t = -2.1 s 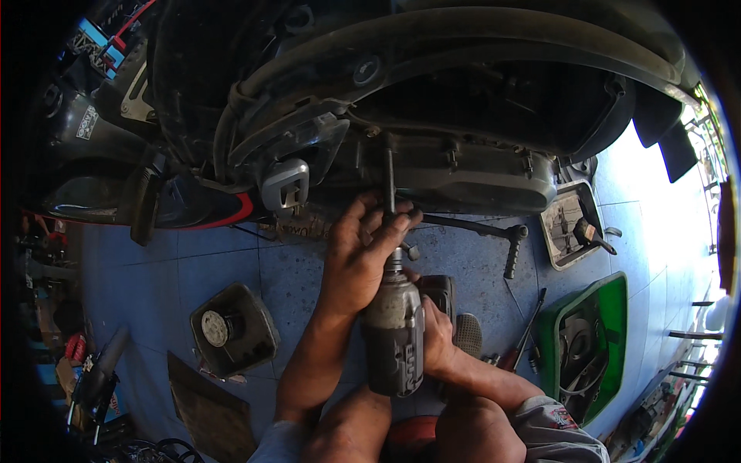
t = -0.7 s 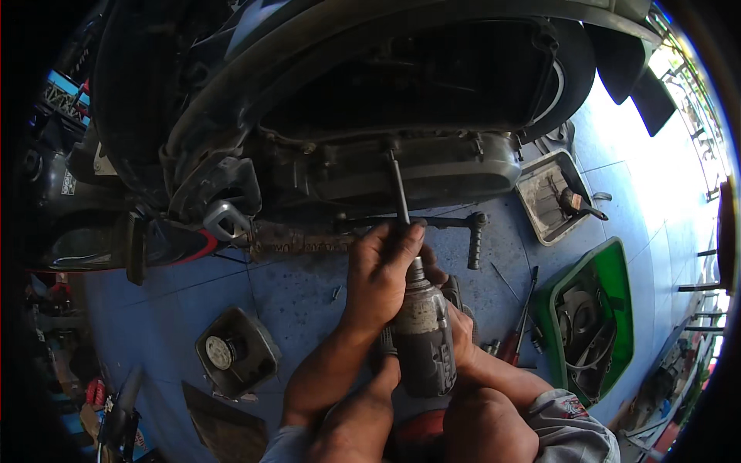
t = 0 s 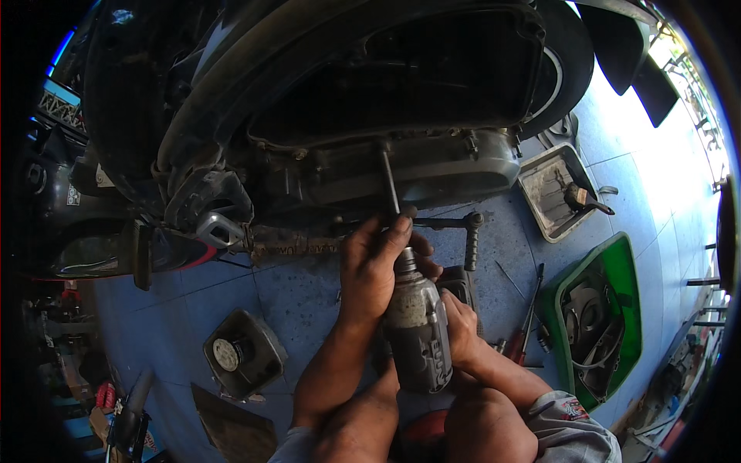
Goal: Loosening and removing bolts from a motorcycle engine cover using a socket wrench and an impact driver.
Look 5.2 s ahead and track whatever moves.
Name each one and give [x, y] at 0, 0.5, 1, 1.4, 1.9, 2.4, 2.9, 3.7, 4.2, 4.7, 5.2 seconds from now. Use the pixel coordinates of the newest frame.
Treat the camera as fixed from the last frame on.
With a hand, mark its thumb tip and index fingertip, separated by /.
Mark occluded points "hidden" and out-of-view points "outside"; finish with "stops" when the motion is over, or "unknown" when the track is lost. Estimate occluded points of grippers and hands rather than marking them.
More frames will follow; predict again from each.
cordless impact driver with long socket: [417, 330] [429, 342] [495, 326] [500, 319] [496, 315] [501, 330] [529, 306] [547, 290] [546, 290] [548, 296] [498, 301]
left hand: [404, 219]/[416, 217] [418, 232]/[432, 237] [509, 226]/[492, 227] [508, 232]/[484, 211] [503, 232]/[488, 216] [514, 250]/[498, 228] [540, 233]/[522, 218] [540, 216]/[533, 209] [542, 214]/[538, 206] [544, 211]/[535, 188] [455, 193]/[464, 185]
right hand: [419, 327]/[424, 303] [439, 335]/[444, 301] [475, 325]/[481, 302] [478, 313]/[483, 291] [484, 311]/[489, 284] [497, 320]/[504, 288] [508, 298]/[515, 279] [513, 268]/[523, 248] [515, 268]/[523, 251] [531, 270]/[532, 245] [498, 300]/[509, 277]

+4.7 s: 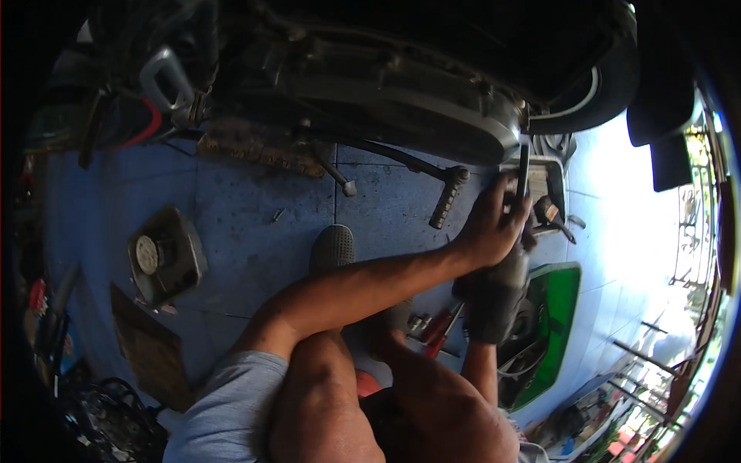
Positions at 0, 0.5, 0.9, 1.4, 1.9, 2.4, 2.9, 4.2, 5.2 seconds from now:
cordless impact driver with long socket: [498, 289] [441, 274] [440, 272] [428, 257] [423, 250] [421, 248] [420, 250] [387, 242] [397, 243]
left hand: [526, 202]/[525, 178] [437, 149]/[449, 146] [429, 143]/[444, 145] [436, 132]/[444, 137] [435, 130]/[445, 134] [436, 129]/[447, 133] [437, 128]/[447, 135] [381, 119]/[394, 122] [383, 119]/[396, 128]
right hand: [488, 256]/[495, 232] [440, 274]/[460, 255] [440, 269]/[459, 250] [425, 259]/[444, 239] [420, 252]/[444, 234] [419, 250]/[440, 237] [420, 252]/[443, 229] [384, 251]/[404, 224] [383, 264]/[403, 230]

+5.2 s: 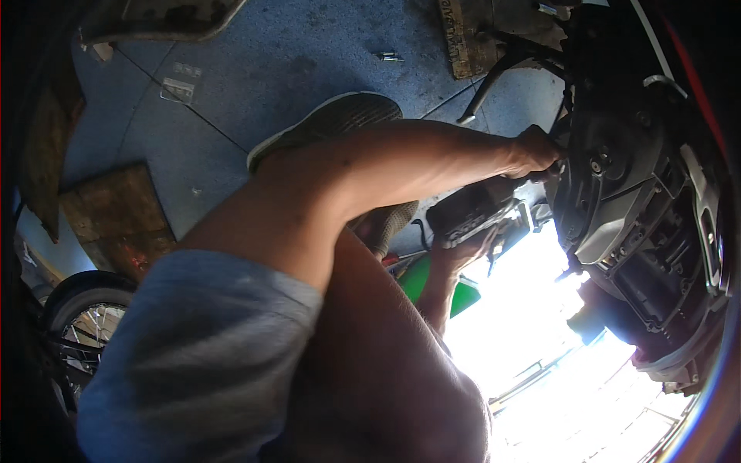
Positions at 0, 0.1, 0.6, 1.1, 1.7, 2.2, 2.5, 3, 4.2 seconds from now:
cordless impact driver with long socket: [471, 212] [458, 214] [477, 206] [483, 197] [474, 190] [471, 188] [449, 190] [459, 168] [441, 134]
left hand: [568, 154]/[564, 166] [558, 144]/[557, 155] [573, 137]/[574, 142] [568, 132]/[574, 145] [570, 135]/[575, 148] [571, 137]/[572, 152] [557, 121]/[557, 130] [572, 89]/[578, 97] [565, 77]/[572, 83]
right hand: [441, 210]/[485, 210] [436, 210]/[481, 204] [433, 199]/[488, 194] [447, 189]/[493, 186] [426, 186]/[489, 187] [438, 186]/[495, 188] [438, 193]/[482, 183] [433, 166]/[479, 154] [425, 138]/[460, 138]

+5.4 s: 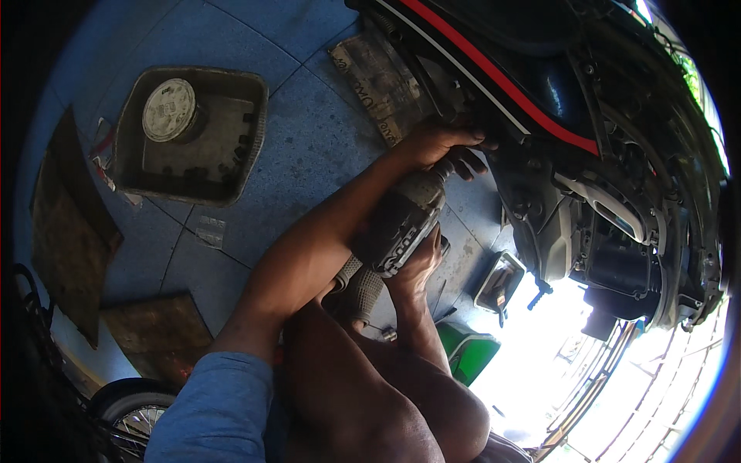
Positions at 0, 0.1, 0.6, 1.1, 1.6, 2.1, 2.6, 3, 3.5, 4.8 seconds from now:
cordless impact driver with long socket: [399, 225] [402, 222] [393, 212] [387, 208] [375, 259] [444, 271] [443, 282] [442, 269] [441, 257] [453, 243]
left hand: [481, 132]/[490, 127] [480, 135]/[489, 125] [472, 134]/[486, 127] [467, 133]/[483, 127] [458, 156]/[471, 144] [527, 191]/[526, 147] [518, 190]/[509, 139] [517, 180]/[512, 135] [524, 165]/[514, 139] [534, 169]/[527, 182]
right hand: [388, 231]/[418, 214] [388, 228]/[418, 212] [379, 222]/[415, 211] [377, 224]/[408, 214] [382, 263]/[404, 239] [420, 259]/[441, 237] [418, 270]/[432, 251] [418, 259]/[434, 237] [416, 247]/[427, 237] [439, 242]/[438, 228]

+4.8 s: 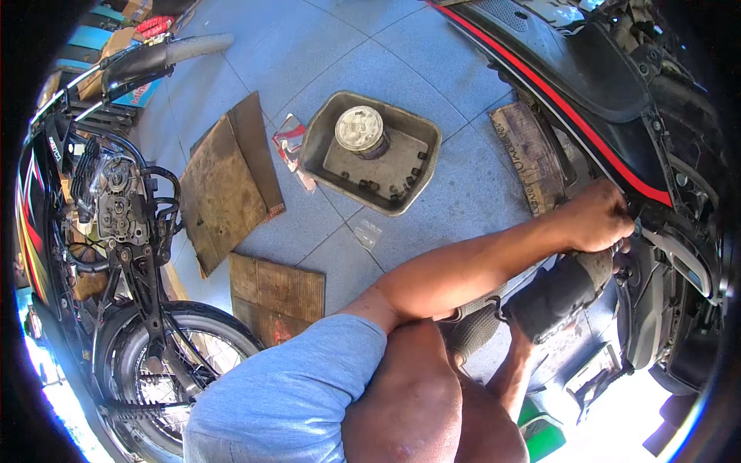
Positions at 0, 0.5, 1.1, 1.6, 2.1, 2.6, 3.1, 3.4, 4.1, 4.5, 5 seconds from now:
cordless impact driver with long socket: [559, 293] [533, 339] [505, 363] [485, 370] [502, 374] [508, 386] [541, 373] [543, 368] [552, 356] stops
long steel bolt: [498, 235] [498, 235] [513, 234] [530, 233] [569, 243] [614, 311] [619, 306] hidden hidden hidden hidden
left hand: [629, 229]/[624, 242] [610, 268]/[600, 274] [496, 245]/[496, 238] [530, 221]/[538, 225] [566, 241]/[568, 252] [605, 314]/[601, 322] [619, 317]/[616, 325] [610, 334]/[610, 333] [610, 331]/[611, 324] [610, 326]/[612, 321] [611, 324]/[612, 321]
right hand: [549, 295]/[553, 284] [523, 333]/[555, 321] [507, 354]/[532, 343] [494, 362]/[517, 346] [500, 364]/[523, 351] [497, 375]/[522, 367] [525, 362]/[547, 354] [526, 358]/[542, 349] [542, 348]/[558, 341] stops

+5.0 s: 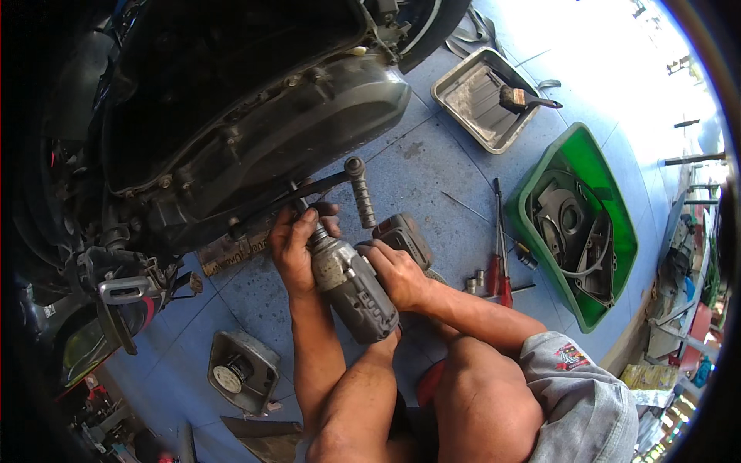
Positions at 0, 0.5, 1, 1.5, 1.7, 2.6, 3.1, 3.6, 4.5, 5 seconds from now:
cordless impact driver with long socket: [353, 291] [436, 296] [461, 296] [482, 286] [486, 271] [473, 220] [484, 208] [494, 189] [483, 253] [417, 294]
long steel bolt: hidden [351, 244] [390, 156] [408, 137] [407, 118] hidden hidden hidden hidden hidden
left hand: [309, 209]/[314, 197] [348, 233]/[349, 222] [387, 164]/[399, 166] [407, 148]/[426, 149] [407, 135]/[424, 130] [409, 126]/[415, 118] [421, 123]/[434, 122] [439, 104]/[437, 102] [453, 169]/[449, 172] [256, 348]/[255, 347]
right hand: [368, 279]/[359, 251] [443, 284]/[440, 259] [462, 289]/[461, 264] [459, 280]/[462, 259] [452, 268]/[456, 248] [440, 221]/[444, 204] [452, 207]/[454, 190] [469, 196]/[475, 165] [421, 199]/[419, 168] [358, 281]/[344, 262]

